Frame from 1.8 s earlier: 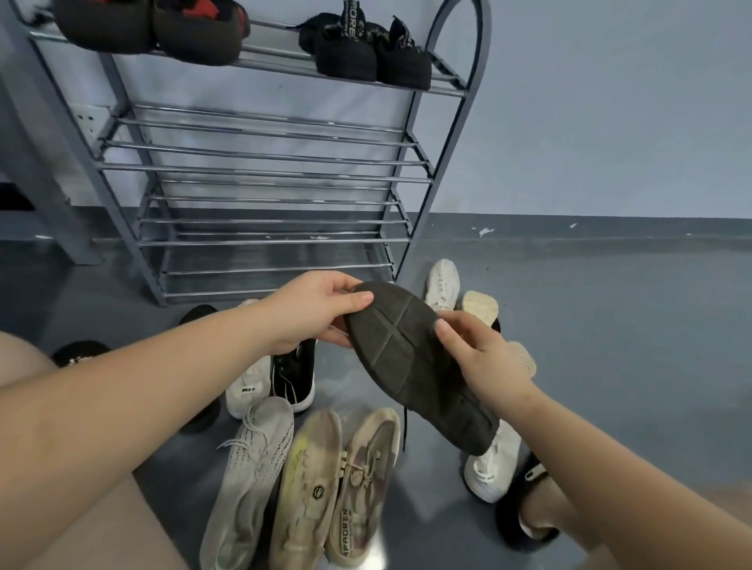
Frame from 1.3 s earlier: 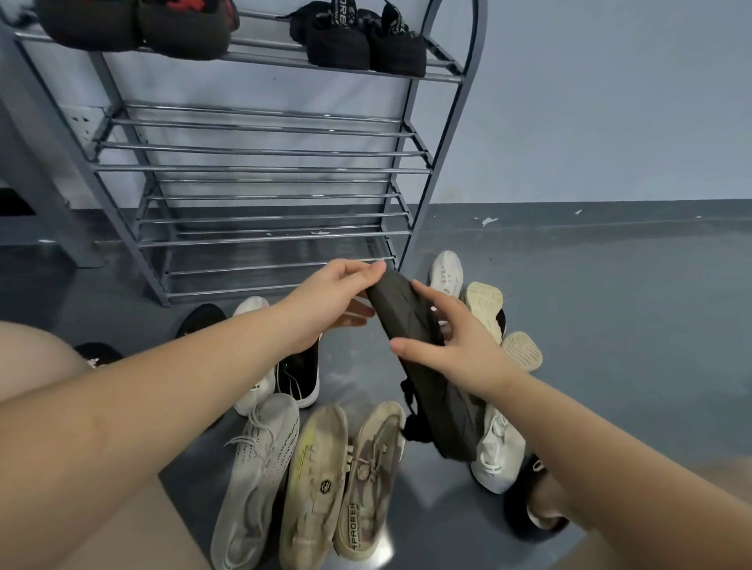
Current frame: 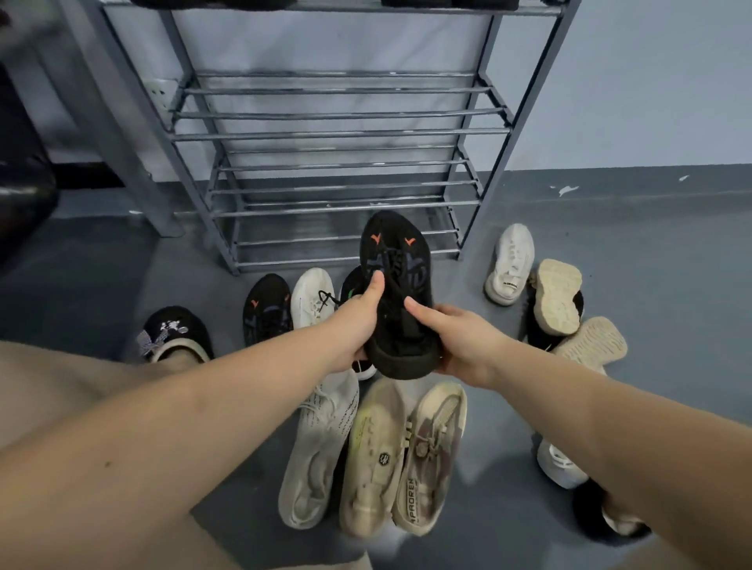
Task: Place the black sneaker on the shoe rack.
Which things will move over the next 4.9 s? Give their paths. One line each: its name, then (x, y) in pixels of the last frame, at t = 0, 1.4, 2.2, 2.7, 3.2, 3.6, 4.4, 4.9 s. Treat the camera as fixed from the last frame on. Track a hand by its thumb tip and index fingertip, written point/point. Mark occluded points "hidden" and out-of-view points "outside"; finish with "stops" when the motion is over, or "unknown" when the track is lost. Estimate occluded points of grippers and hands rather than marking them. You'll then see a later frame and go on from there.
black sneaker with orange marks: (398, 294) (322, 305) (357, 227) (306, 123) (292, 95) (285, 97) stops
black sneaker with orange marks: (267, 311) (256, 309) (247, 231) (188, 111) (209, 82) (214, 93) (222, 98) (222, 98)
left hand: (383, 270)/(398, 305) (259, 340)/(264, 349) (258, 246)/(269, 261) (187, 127)/(206, 155) (199, 84)/(212, 108) (210, 95)/(220, 128) (324, 222)/(306, 166) (464, 328)/(456, 273)
right hand: (401, 303)/(398, 315) (325, 315)/(325, 315) (363, 249)/(354, 243) (302, 121)/(300, 142) (290, 84)/(298, 107) (288, 89)/(297, 110) (335, 219)/(351, 169) (490, 340)/(510, 291)

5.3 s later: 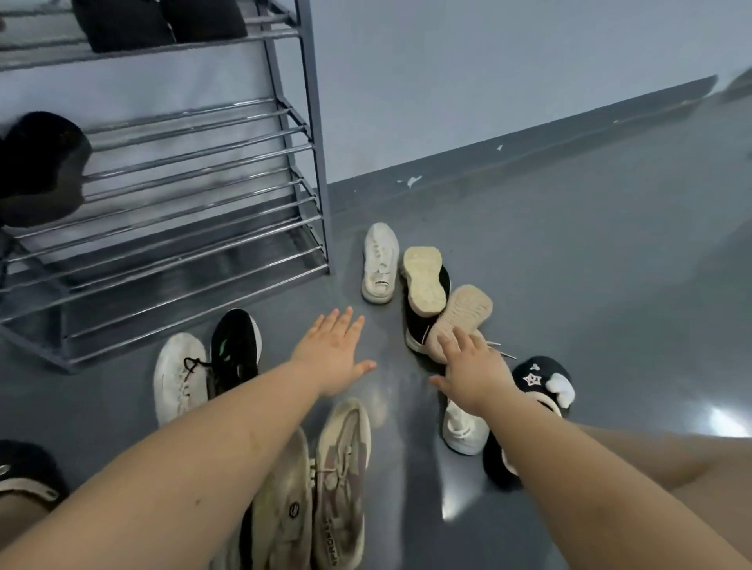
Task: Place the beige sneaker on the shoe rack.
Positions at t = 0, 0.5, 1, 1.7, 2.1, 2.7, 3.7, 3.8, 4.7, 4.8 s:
beige sneaker with yellow streak: (458, 321) (458, 321) (458, 321) (420, 283) (346, 291) (306, 297) (290, 341) (290, 347) (339, 469) (341, 469)
left hand: (376, 355)/(362, 308) (421, 347)/(409, 313) (435, 343)/(422, 329) (387, 325)/(381, 313) (296, 349)/(292, 324) (245, 328)/(286, 342) (278, 398)/(272, 373) (279, 401)/(273, 379) (287, 540)/(270, 553) (286, 538)/(269, 547)
right hand: (429, 371)/(440, 328) (457, 340)/(470, 318) (451, 350)/(472, 336) (403, 329)/(428, 302) (303, 298)/(332, 307) (288, 315)/(271, 322) (278, 412)/(290, 377) (280, 413)/(288, 381) (326, 537)/(352, 500) (326, 538)/(353, 500)

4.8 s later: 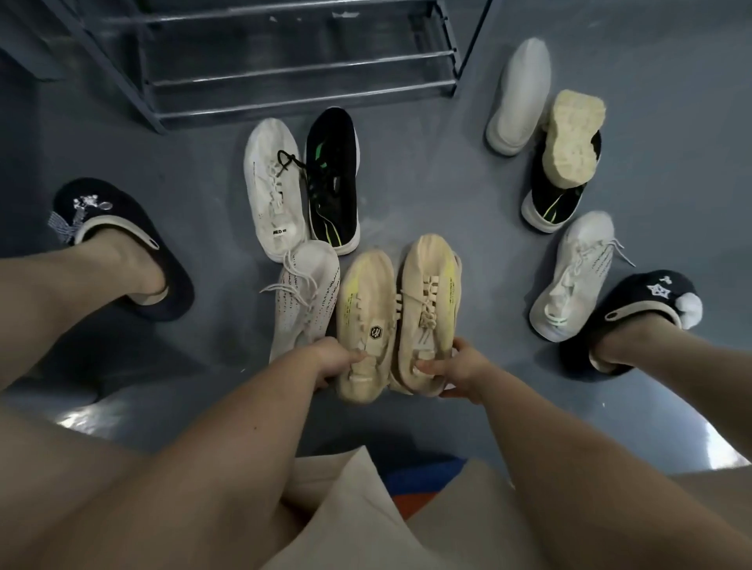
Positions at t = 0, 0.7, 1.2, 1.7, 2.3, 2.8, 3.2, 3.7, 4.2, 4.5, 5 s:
beige sneaker with yellow streak: (429, 313) (436, 315) (444, 267) (472, 165) outside outside outside outside outside outside outside
beige sneaker with round logo: (365, 324) (367, 319) (373, 253) (383, 148) outside outside outside outside outside outside outside
left hand: (369, 352)/(346, 353) (346, 331)/(354, 335) (347, 271)/(360, 280) (353, 195)/(366, 180) outside outside outside outside outside outside outside
right hand: (412, 365)/(433, 342) (432, 355)/(432, 340) (441, 313)/(440, 288) (466, 231)/(473, 188) (437, 35)/(430, 8) outside outside outside outside outside outside

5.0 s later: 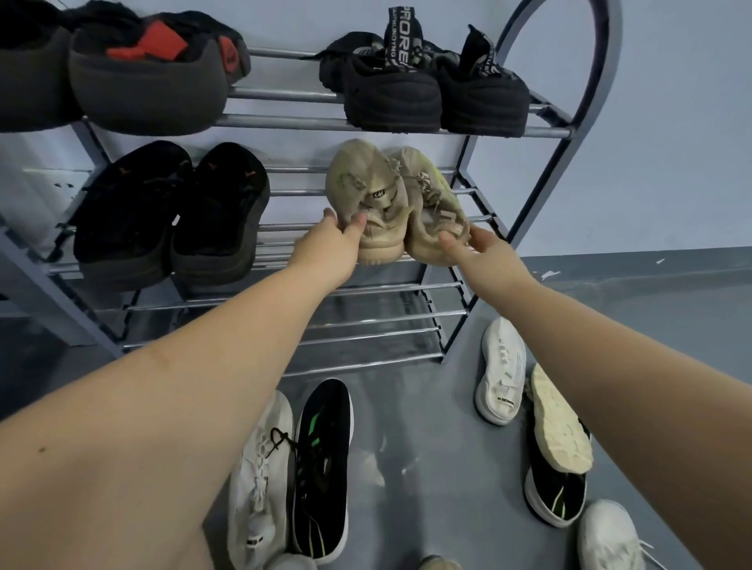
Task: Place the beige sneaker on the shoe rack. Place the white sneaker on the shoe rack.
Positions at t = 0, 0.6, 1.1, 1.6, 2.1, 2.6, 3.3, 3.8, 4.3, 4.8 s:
white knit sneaker with green stripe: (610, 538) (610, 538) (610, 538) (610, 538) outside outside (385, 569) (354, 569) outside outside
white knit sneaker with green stripe: (291, 563) (291, 563) (291, 563) (291, 563) (291, 563) (291, 563) (291, 563) (291, 563) outside outside
left hand: (361, 210)/(334, 210) (476, 487)/(477, 389) outside/(567, 520) outside/(575, 546) outside/(551, 560) outside outside outside outside outside
right hand: (441, 230)/(457, 222) (506, 502)/(522, 407) outside/(630, 556) outside outside outside outside outside outside outside

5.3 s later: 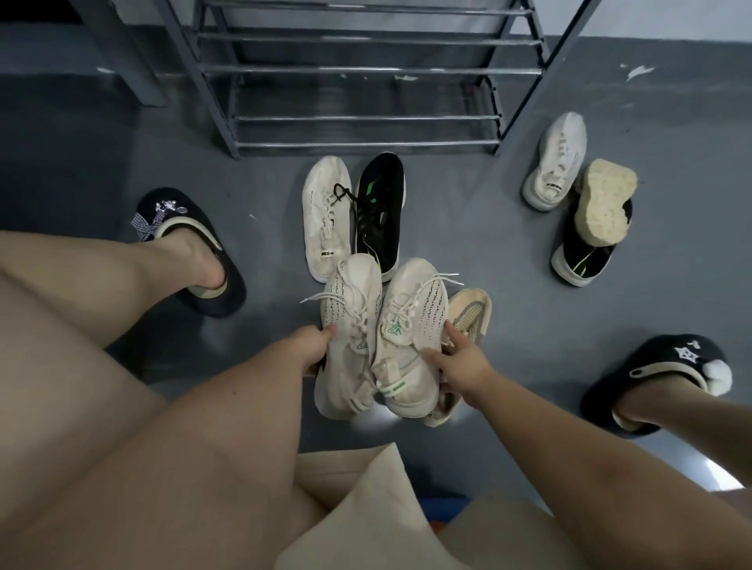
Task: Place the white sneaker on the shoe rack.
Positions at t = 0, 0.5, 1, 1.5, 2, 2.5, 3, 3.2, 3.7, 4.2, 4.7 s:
white knit sneaker with green stripe: (410, 337) (432, 317) (455, 281) (458, 177) (391, 70) (373, 44) (344, 30) (341, 47) (324, 46) (325, 38) (318, 30)
white knit sneaker with green stripe: (348, 336) (365, 307) (382, 272) (372, 180) (295, 71) (291, 53) (273, 38) (274, 43) (265, 46) (264, 33) (262, 27)
left hand: (335, 323)/(333, 343) (344, 295)/(353, 307) (359, 251)/(378, 270) (363, 173)/(382, 182) (277, 49)/(299, 69) (270, 27)/(290, 55) (246, 23)/(264, 35) (250, 26)/(266, 41) (249, 6)/(255, 37) (287, 76)/(243, 25) (282, 61)/(242, 10)
right hand: (424, 351)/(448, 324) (454, 328)/(459, 305) (477, 285)/(473, 259) (480, 179)/(471, 150) (415, 77)/(400, 50) (392, 42)/(376, 38) (361, 27)/(350, 21) (357, 40)/(351, 41) (324, 34)/(333, 47) (319, 90)/(346, 40) (312, 62)/(342, 17)

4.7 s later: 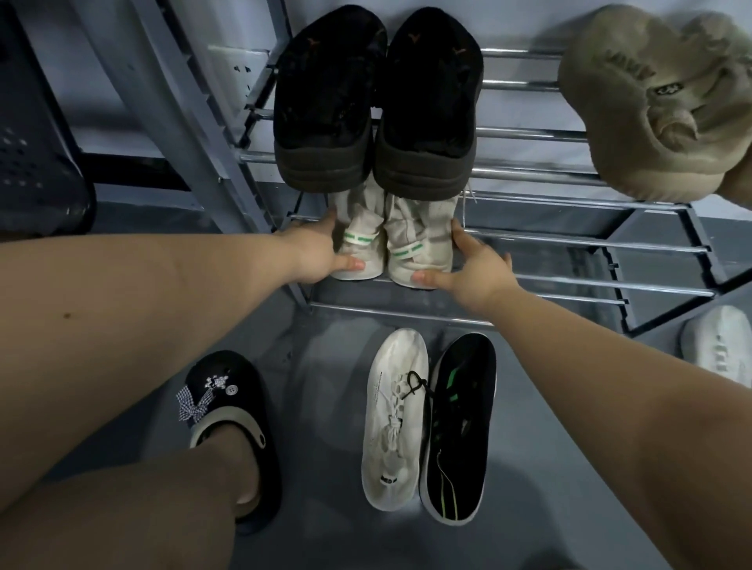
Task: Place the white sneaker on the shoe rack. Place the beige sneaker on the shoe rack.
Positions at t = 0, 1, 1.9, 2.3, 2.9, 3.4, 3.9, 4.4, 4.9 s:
beige mesh sneaker with cream sole: outside outside outside outside outside outside outside outside (743, 486)
left hand: (374, 268)/(341, 201) (534, 462)/(528, 341) outside outside outside outside outside outside outside/(674, 485)
right hand: (409, 271)/(450, 215) (591, 473)/(605, 350) outside outside outside outside outside outside (735, 535)/(715, 505)

